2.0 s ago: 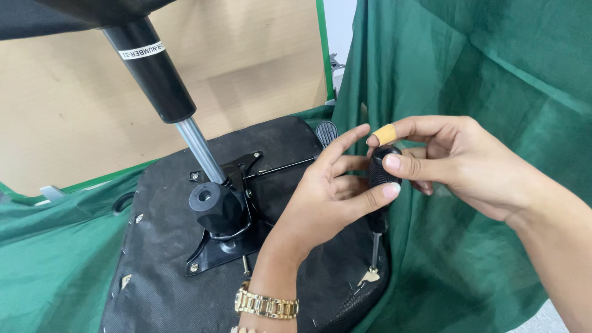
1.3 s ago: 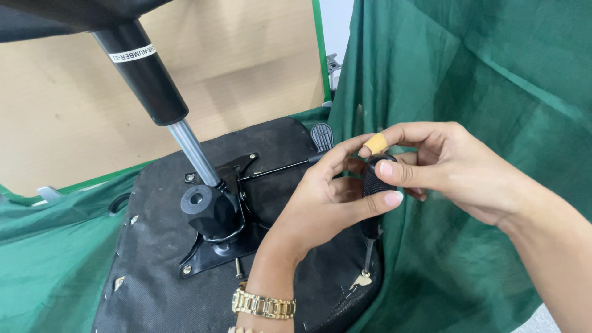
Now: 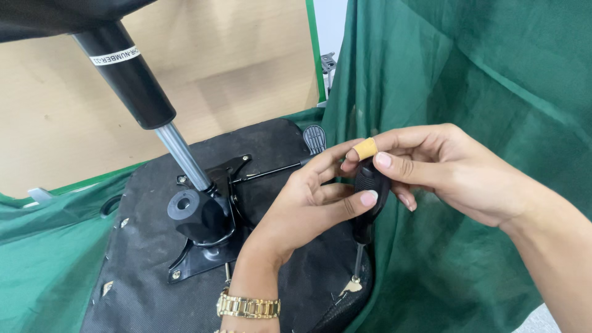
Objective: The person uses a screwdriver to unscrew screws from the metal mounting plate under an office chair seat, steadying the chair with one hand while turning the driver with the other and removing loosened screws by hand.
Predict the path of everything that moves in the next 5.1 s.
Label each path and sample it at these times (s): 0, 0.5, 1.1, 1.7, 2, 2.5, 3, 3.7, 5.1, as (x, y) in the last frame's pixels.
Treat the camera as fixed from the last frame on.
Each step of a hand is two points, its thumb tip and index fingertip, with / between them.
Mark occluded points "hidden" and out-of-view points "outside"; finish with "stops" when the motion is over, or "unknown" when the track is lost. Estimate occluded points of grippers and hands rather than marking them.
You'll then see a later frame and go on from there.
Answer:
black-handled screwdriver: (365, 211) (362, 212) (364, 213) (364, 211) (363, 211) (362, 215) (355, 218) stops
left hand: (374, 199)/(367, 144) (377, 208)/(364, 142) (381, 210)/(367, 145) (377, 200)/(367, 150) (367, 201)/(360, 151) (372, 212)/(369, 168) (374, 212)/(375, 187) (368, 212)/(369, 198) (370, 220)/(370, 176)
right hand: (381, 156)/(354, 159) (370, 173)/(356, 170) (369, 179)/(356, 163) (372, 171)/(362, 157) (380, 158)/(358, 148) (386, 170)/(361, 160) (374, 173)/(356, 167) (382, 166)/(359, 161) (371, 186)/(354, 170)

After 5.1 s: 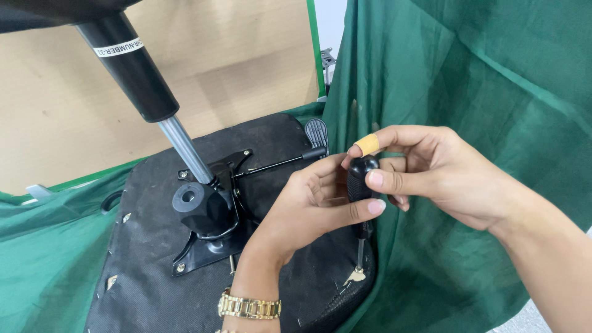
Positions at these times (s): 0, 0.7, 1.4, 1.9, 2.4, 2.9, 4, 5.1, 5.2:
left hand: (374, 207)/(373, 165) (375, 206)/(372, 163) (380, 207)/(379, 172) (378, 205)/(377, 178) (379, 208)/(380, 191) (378, 210)/(378, 181) (381, 208)/(383, 191) (376, 223)/(380, 206) (372, 251)/(367, 223)
right hand: (375, 173)/(358, 160) (365, 167)/(360, 161) (363, 163)/(359, 155) (363, 162)/(345, 154) (364, 159)/(339, 156) (358, 170)/(352, 162) (369, 170)/(360, 155) (366, 187)/(340, 165) (368, 178)/(350, 156)

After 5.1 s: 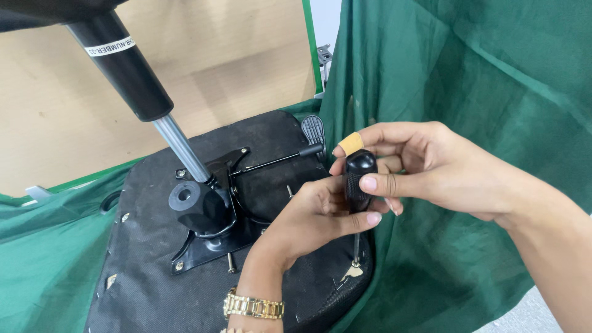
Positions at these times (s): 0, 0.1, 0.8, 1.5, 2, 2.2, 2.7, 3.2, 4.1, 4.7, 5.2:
left hand: (374, 218)/(378, 201) (370, 246)/(365, 218) (362, 266)/(353, 256) (361, 269)/(357, 244) (374, 194)/(366, 179) (373, 194)/(370, 181) (389, 200)/(374, 169) (383, 199)/(381, 179) (387, 200)/(388, 184) (378, 205)/(380, 190) (380, 200)/(381, 184)
right hand: (362, 182)/(336, 160) (365, 173)/(347, 151) (366, 171)/(345, 154) (355, 182)/(362, 152) (359, 171)/(359, 146) (373, 158)/(351, 154) (365, 166)/(345, 158) (357, 163)/(338, 159) (352, 171)/(369, 154) (338, 172)/(356, 155) (343, 174)/(347, 156)

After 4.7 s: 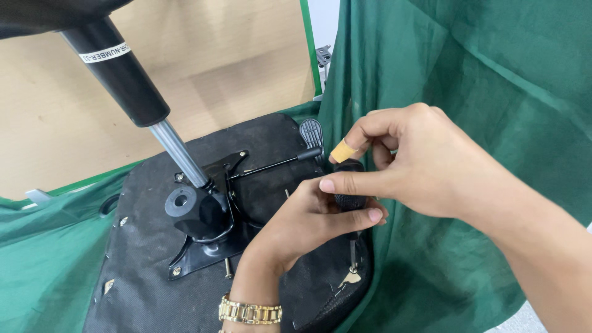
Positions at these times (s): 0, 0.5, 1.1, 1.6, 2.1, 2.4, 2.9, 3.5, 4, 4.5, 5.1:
black-handled screwdriver: (351, 209) (352, 208) (350, 210) (345, 205) (349, 202) (349, 203) (349, 210) (346, 217) (353, 225) (347, 209) (346, 212)
left hand: (378, 215)/(380, 199) (379, 209)/(380, 192) (376, 212)/(374, 194) (372, 203)/(371, 188) (374, 202)/(375, 187) (375, 202)/(376, 188) (377, 214)/(378, 207) (382, 214)/(376, 209) (367, 212)/(366, 188) (357, 197)/(343, 160) (357, 206)/(360, 183)
right hand: (336, 181)/(355, 163) (342, 183)/(346, 164) (354, 166)/(341, 163) (328, 171)/(341, 148) (336, 171)/(356, 151) (341, 170)/(317, 156) (335, 187)/(352, 164) (338, 193)/(329, 178) (334, 200)/(336, 181) (341, 166)/(328, 160) (335, 186)/(326, 171)

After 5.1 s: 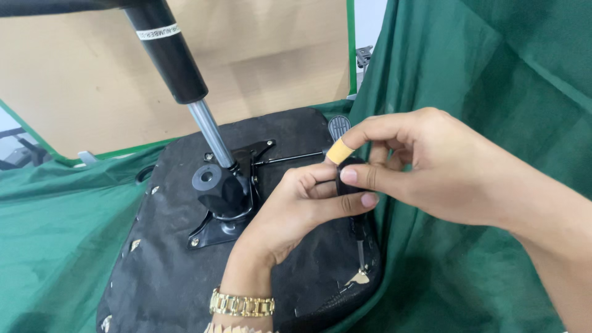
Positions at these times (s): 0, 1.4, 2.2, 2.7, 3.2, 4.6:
left hand: (366, 202)/(373, 180) (372, 202)/(362, 163) (374, 202)/(378, 167) (372, 188)/(377, 161) (374, 185)/(379, 166) (368, 201)/(374, 184)
right hand: (347, 179)/(340, 163) (353, 175)/(337, 154) (361, 168)/(373, 156) (359, 153)/(348, 149) (350, 158)/(361, 149) (338, 176)/(360, 147)

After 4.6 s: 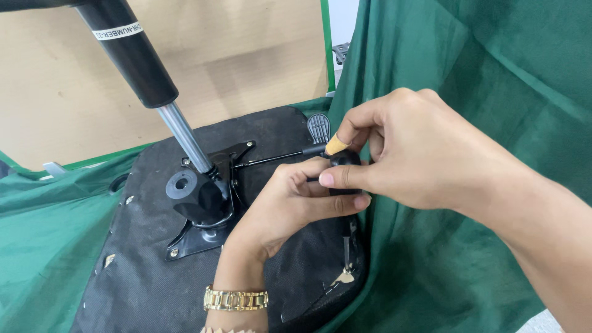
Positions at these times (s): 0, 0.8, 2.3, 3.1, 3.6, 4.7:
black-handled screwdriver: (346, 205) (340, 196) (337, 195) (338, 202) (342, 208) (348, 203)
left hand: (354, 201)/(359, 184) (352, 194)/(355, 169) (353, 201)/(358, 184) (354, 204)/(363, 191) (365, 217)/(353, 219) (379, 226)/(376, 211)
right hand: (322, 177)/(342, 146) (333, 156)/(321, 144) (322, 165)/(318, 146) (339, 174)/(324, 149) (318, 178)/(345, 156) (320, 192)/(331, 145)

